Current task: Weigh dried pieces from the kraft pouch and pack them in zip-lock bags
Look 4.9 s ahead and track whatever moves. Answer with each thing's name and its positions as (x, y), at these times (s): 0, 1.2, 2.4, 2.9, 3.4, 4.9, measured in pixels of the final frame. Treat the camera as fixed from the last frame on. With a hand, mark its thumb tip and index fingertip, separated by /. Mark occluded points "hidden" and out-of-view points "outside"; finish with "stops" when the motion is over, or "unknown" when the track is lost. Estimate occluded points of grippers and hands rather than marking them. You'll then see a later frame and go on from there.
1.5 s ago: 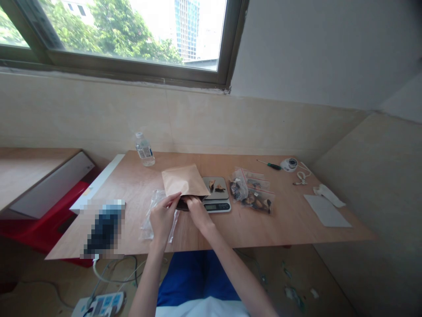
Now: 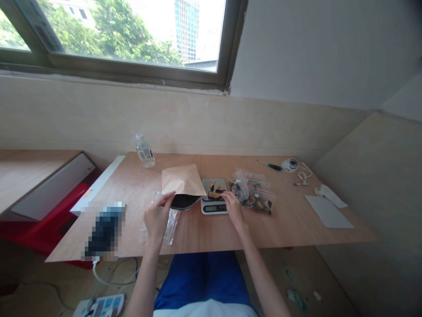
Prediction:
left hand: (172, 197)/(173, 193) (173, 197)/(175, 193) (173, 198)/(174, 194) (175, 199)/(177, 196) (174, 200)/(176, 196) (168, 188)/(168, 185)
right hand: (225, 197)/(218, 195) (226, 186)/(221, 183) (220, 200)/(211, 196) (174, 195)/(169, 187) (178, 193)/(172, 188) (191, 202)/(186, 202)

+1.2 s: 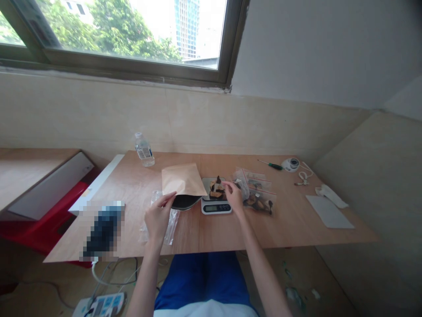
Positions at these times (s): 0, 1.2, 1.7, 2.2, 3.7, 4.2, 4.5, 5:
left hand: (174, 197)/(175, 193) (173, 198)/(174, 194) (176, 199)/(177, 196) (175, 200)/(176, 196) (168, 188)/(168, 185) (172, 195)/(173, 191) (174, 195)/(175, 191) (171, 190)/(171, 186)
right hand: (227, 185)/(222, 183) (220, 200)/(212, 196) (175, 194)/(170, 187) (178, 193)/(172, 187) (192, 202)/(186, 203) unknown

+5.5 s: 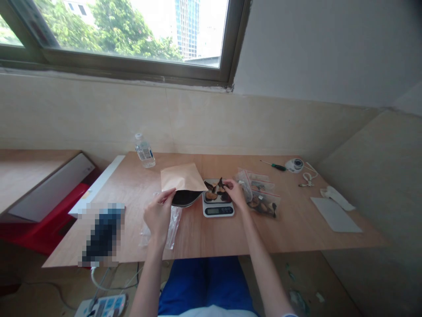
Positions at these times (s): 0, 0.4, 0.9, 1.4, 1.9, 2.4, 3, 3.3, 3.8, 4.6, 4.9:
kraft paper pouch with red label: (183, 182) (183, 182) (182, 182) (182, 183) (178, 167) stops
clear zip-lock bag: hidden hidden hidden hidden (167, 216) (163, 215) (191, 218) (192, 216) (199, 216) (195, 206) (197, 207)
left hand: (173, 193)/(173, 189) (176, 193)/(177, 190) (174, 198)/(176, 195) (174, 196)/(176, 193) (160, 148)/(155, 144) (174, 223)/(174, 217) (189, 230)/(192, 218) (197, 226)/(197, 221) (180, 211)/(179, 216) (188, 203)/(189, 204) (190, 203)/(192, 205)
right hand: (225, 186)/(223, 182) (206, 198)/(198, 198) (173, 193)/(168, 185) (176, 191)/(171, 183) (187, 213)/(180, 209) (179, 218)/(179, 219) (192, 215)/(192, 217) (198, 214)/(199, 217) (216, 206)/(215, 210) (223, 193)/(223, 187) (224, 193)/(222, 190)

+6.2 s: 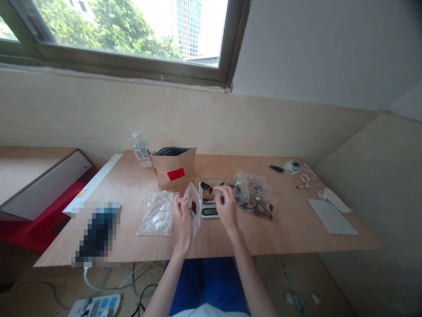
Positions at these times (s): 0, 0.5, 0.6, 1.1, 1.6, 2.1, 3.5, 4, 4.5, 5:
clear zip-lock bag: (193, 208) (194, 207) (194, 208) (190, 206) (191, 207) (189, 207) (192, 207) (192, 207) (202, 216) (204, 221)
bunch of dried brown pieces: (208, 193) (210, 191) (204, 194) (207, 192) (207, 192) (209, 191) (193, 205) (190, 206) (204, 220) (205, 226)
right hand: (217, 194)/(211, 190) (212, 196)/(209, 193) (205, 195)/(201, 189) (220, 187)/(218, 185) (206, 183)/(203, 177) (211, 184)/(209, 181) (202, 189)/(202, 184) (197, 219)/(200, 202) (222, 209)/(212, 210) (229, 210)/(222, 207)

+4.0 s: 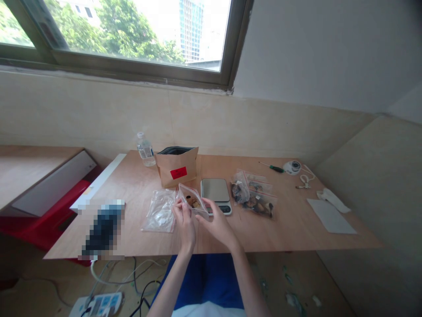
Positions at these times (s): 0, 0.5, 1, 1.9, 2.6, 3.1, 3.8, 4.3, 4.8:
clear zip-lock bag: (194, 203) (204, 213) (207, 217) (210, 215) (210, 217) (209, 217) (211, 219) stops
bunch of dried brown pieces: (193, 203) (206, 216) (207, 223) (210, 218) (212, 221) (210, 221) (212, 224) (213, 226) (213, 222)
right hand: (199, 215)/(202, 199) (224, 206)/(214, 207) (230, 207)/(223, 204) (234, 207)/(230, 207) (230, 208)/(227, 207) stops

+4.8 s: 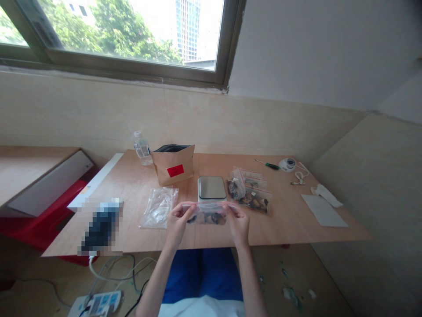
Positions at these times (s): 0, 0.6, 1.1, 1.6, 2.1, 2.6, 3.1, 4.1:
left hand: (194, 206)/(195, 206) (194, 206)/(194, 206) (197, 209)/(197, 208) (198, 208)/(198, 209) (203, 211)/(205, 209) (202, 209)/(204, 206) (203, 210)/(205, 208) (191, 199)/(208, 213)
right hand: (225, 205)/(222, 205) (224, 204)/(221, 204) (217, 209)/(215, 207) (219, 208)/(217, 208) (211, 209)/(211, 209) (209, 211)/(208, 207) (208, 209)/(207, 209) (230, 203)/(218, 210)

